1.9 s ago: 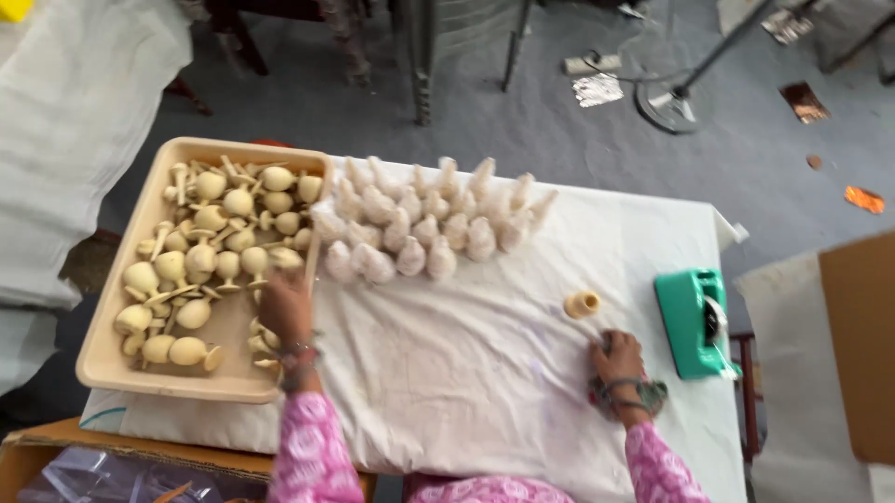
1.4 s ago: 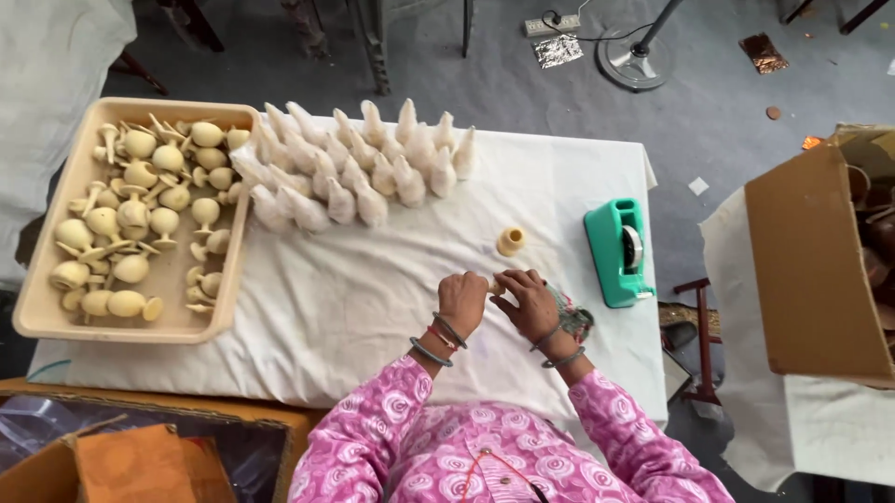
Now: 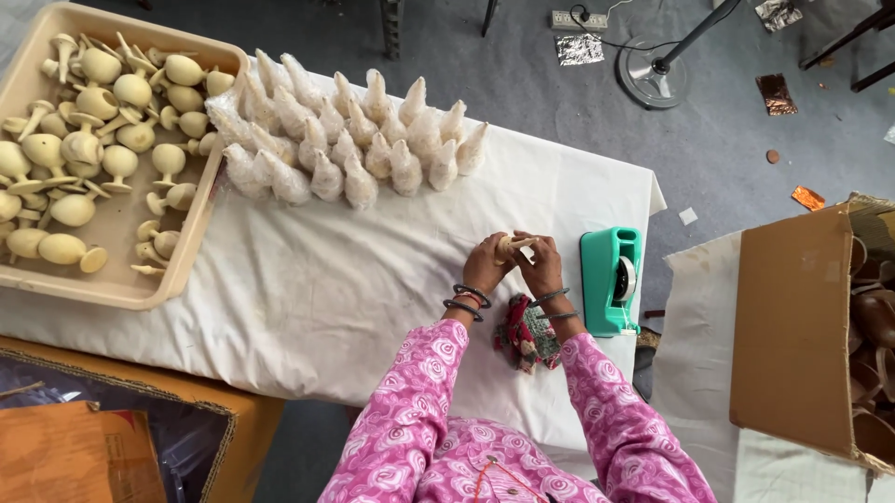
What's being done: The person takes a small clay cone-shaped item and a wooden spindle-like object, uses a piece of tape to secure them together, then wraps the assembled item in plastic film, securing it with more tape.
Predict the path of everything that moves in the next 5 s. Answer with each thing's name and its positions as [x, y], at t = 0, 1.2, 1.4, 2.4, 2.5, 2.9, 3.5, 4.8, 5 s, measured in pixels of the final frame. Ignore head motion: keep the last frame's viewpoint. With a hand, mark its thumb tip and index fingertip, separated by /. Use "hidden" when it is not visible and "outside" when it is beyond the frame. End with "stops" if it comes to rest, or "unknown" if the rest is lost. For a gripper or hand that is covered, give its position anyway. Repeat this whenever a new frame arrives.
wooden spindle-shaped top: [519, 245] [531, 236] [529, 242] [500, 256] [524, 273] [536, 266] [523, 256] [500, 238] [522, 251]
round wooden footed base: [502, 251] [513, 269] [507, 273] [482, 285] [495, 295] [500, 307] [494, 299] [490, 278] [497, 298]
red and green patterned cloth: [529, 334] [529, 334] [529, 334] [545, 314] [535, 294] [540, 316] [541, 309] [568, 308] [543, 308]
left hand: [518, 258]/[506, 235] [532, 287]/[530, 266] [536, 286]/[523, 261] [505, 299]/[483, 277] [509, 300]/[496, 281] [519, 332]/[517, 306] [520, 324]/[511, 299] [513, 293]/[497, 261] [514, 321]/[509, 291]
right hand: [510, 249]/[513, 234] [534, 258]/[508, 241] [525, 266]/[505, 256] [533, 309]/[538, 299] [525, 287]/[527, 276] [527, 293]/[517, 281] [520, 286]/[522, 273] [550, 278]/[552, 267] [519, 289]/[509, 275]

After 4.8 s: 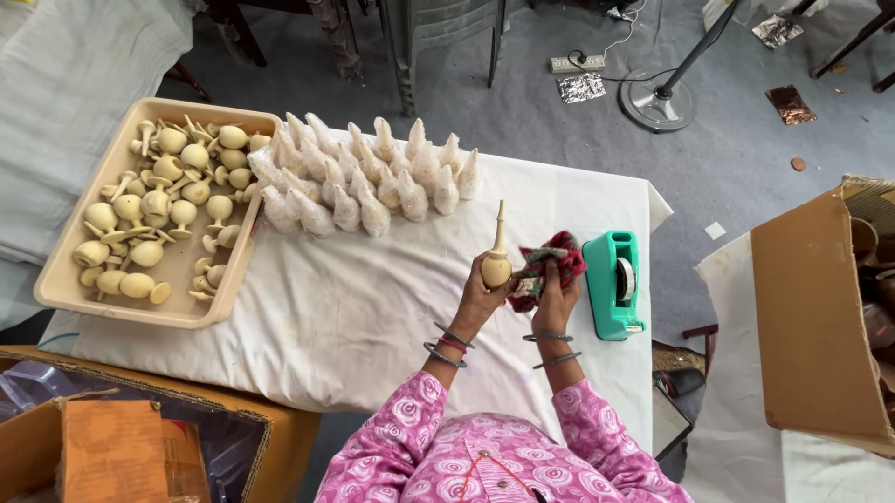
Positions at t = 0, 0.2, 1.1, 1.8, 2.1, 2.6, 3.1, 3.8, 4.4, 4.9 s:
wooden spindle-shaped top: [499, 232] [519, 240] [533, 241] [518, 248] [494, 249] [521, 280] [519, 283] [498, 262] [475, 250] [503, 243]
round wooden footed base: [495, 270] [502, 287] [495, 283] [493, 286] [482, 288] [501, 298] [500, 302] [491, 303] [474, 289] [489, 290]
red and green patterned cloth: [548, 267] [525, 267] [525, 269] [524, 291] [527, 293] [532, 334] [532, 334] [532, 334] [531, 314] [505, 293]
left hand: [515, 279]/[500, 255] [518, 304]/[513, 279] [509, 293]/[489, 272] [483, 265]/[502, 285] [459, 261]/[488, 286] [484, 271]/[500, 306] [485, 271]/[501, 301] [478, 273]/[499, 275] [448, 266]/[482, 282] [469, 260]/[500, 276]
right hand: [548, 261]/[549, 253] [518, 273]/[511, 264] [505, 273]/[506, 275] [514, 283]/[512, 279] [515, 293]/[525, 286] [551, 236]/[537, 262] [544, 245]/[526, 263] [500, 280]/[483, 276] [527, 327]/[526, 303] [500, 271]/[497, 264]

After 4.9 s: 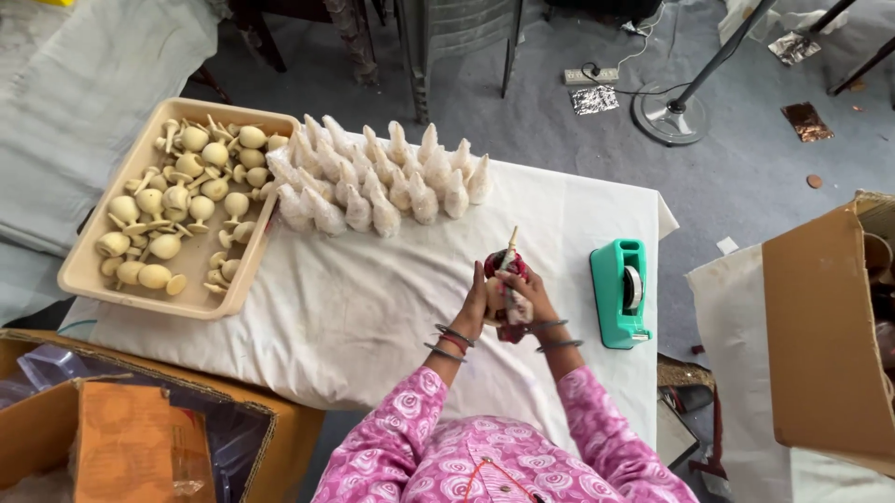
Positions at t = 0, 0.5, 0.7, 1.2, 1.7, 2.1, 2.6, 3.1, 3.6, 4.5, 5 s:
wooden spindle-shaped top: [510, 246] [514, 257] [521, 248] [531, 277] [492, 246] [483, 249] [489, 248] [505, 273] [504, 266] [491, 259] [492, 262]
red and green patterned cloth: [510, 289] [512, 295] [509, 282] [534, 279] [501, 304] [516, 316] [511, 315] [525, 312] [513, 281] [503, 308] [505, 313]
left hand: [476, 262]/[507, 279] [479, 268]/[507, 286] [490, 275]/[494, 273] [500, 271]/[499, 290] [475, 264]/[500, 263] [503, 278]/[507, 273] [507, 287]/[501, 268] [514, 307]/[512, 279] [503, 305]/[500, 276] [492, 287]/[498, 277] [489, 284]/[501, 279]
right hand: [507, 273]/[504, 266] [514, 271]/[503, 271] [508, 270]/[503, 268] [548, 251]/[542, 254] [495, 295]/[512, 271] [521, 287]/[526, 279] [516, 293]/[518, 279] [521, 285]/[516, 284] [512, 267]/[513, 255] [505, 290]/[503, 274] [510, 287]/[506, 278]

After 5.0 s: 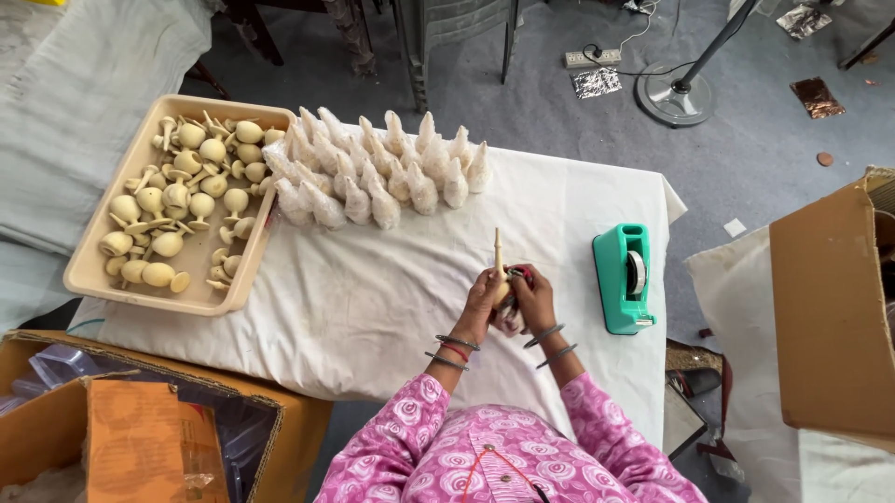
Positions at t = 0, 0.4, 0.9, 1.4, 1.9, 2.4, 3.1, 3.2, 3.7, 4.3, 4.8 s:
wooden spindle-shaped top: [498, 251] [489, 243] [481, 259] [482, 272] [500, 255] [504, 261] stops
round wooden footed base: [501, 289] [497, 278] [496, 291] [492, 296] [498, 265] stops
red and green patterned cloth: [512, 302] [506, 301] [510, 311] [504, 315] [542, 364] [544, 358] [543, 349] stops
left hand: [495, 273]/[507, 268] [488, 260]/[497, 255] [507, 288]/[496, 262] [497, 293]/[496, 269] [506, 268]/[501, 247] [501, 278]/[498, 247] [58, 386]/[38, 381] [17, 427]/[8, 433] [62, 472]/[49, 471] [97, 461]/[83, 463] [60, 500]/[39, 487]
right hand: [516, 275]/[512, 267] [502, 289]/[512, 270] [493, 309]/[502, 283] [503, 312]/[505, 280] [543, 350]/[538, 331] [547, 337]/[542, 318] [533, 316]/[543, 295] [532, 313]/[543, 293] [523, 316]/[534, 299] [525, 311]/[535, 296] [531, 306]/[541, 290]

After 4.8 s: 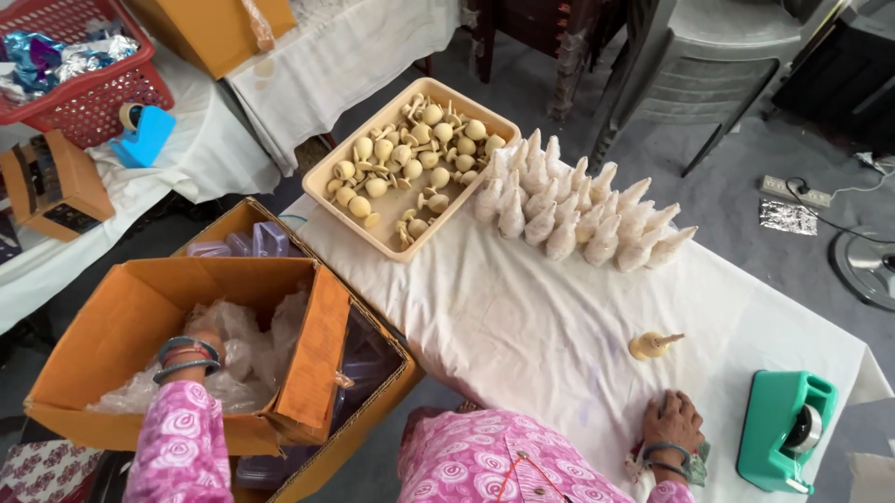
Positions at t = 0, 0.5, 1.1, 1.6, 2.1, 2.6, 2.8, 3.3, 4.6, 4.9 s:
clear plastic wrap sheet: [231, 335] [247, 289] [315, 273] [481, 329] [601, 363] [594, 379] [587, 375] [580, 384] [590, 371] [591, 370]
left hand: [218, 335]/[209, 316] [232, 267]/[227, 277] [283, 302]/[257, 241] [372, 281]/[364, 236] [583, 348]/[572, 349] [574, 331]/[573, 334] [550, 324]/[552, 323] [587, 339]/[586, 333] [587, 408]/[608, 343] [588, 409]/[609, 342]
right hand: [651, 398]/[668, 388] [529, 351]/[530, 329] [357, 247]/[350, 239] [548, 306]/[541, 306] [608, 370]/[612, 361] [659, 392]/[651, 390] [651, 380]/[643, 389] [616, 357]/[610, 365] [680, 392]/[687, 395] [629, 397]/[639, 403]

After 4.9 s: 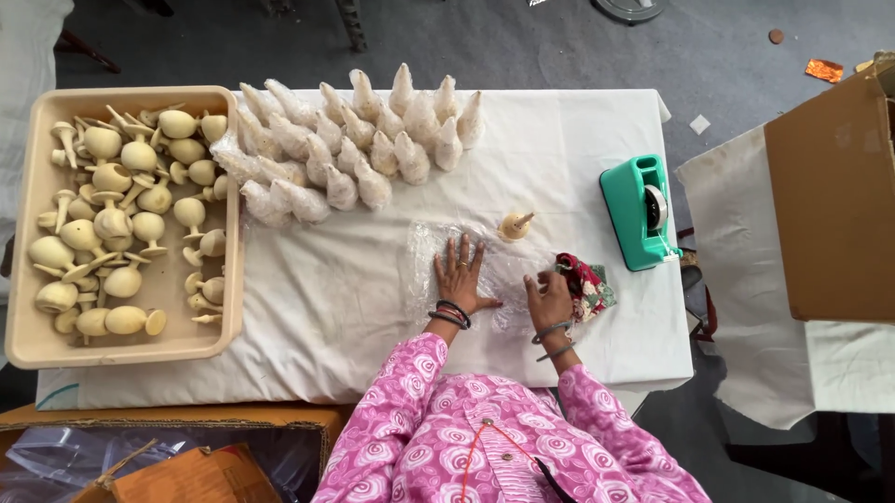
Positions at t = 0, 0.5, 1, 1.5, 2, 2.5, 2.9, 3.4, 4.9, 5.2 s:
wooden spindle-shaped top: [523, 221] [523, 221] [523, 221] [523, 208] [491, 282] [485, 280] [566, 249] [517, 242] [480, 239] [474, 241]
round wooden footed base: [512, 226] [512, 226] [512, 226] [510, 218] [478, 314] [482, 317] [537, 264] [517, 257] [514, 247] [518, 247]
red and green patterned cloth: [583, 288] [591, 276] [605, 275] stops
clear plastic wrap sheet: [482, 277] [485, 277] [477, 275] [478, 273] [449, 261] [444, 260] [481, 264] [469, 257] [499, 265] [496, 271]
left hand: [501, 306]/[479, 239] [502, 306]/[480, 239] [502, 303]/[477, 237] [501, 301]/[476, 234] [489, 272]/[472, 232] [487, 281]/[472, 238] [494, 266]/[491, 238] [501, 285]/[499, 232] [483, 255]/[490, 239] [505, 263]/[498, 241]
right hand: [523, 278]/[533, 276] [545, 268]/[553, 268] [506, 287]/[503, 266] [505, 228]/[521, 201] [492, 305]/[473, 289] [488, 318]/[467, 298] [534, 263]/[548, 240] [510, 263]/[526, 239] [568, 248]/[569, 242] [542, 275]/[529, 235]

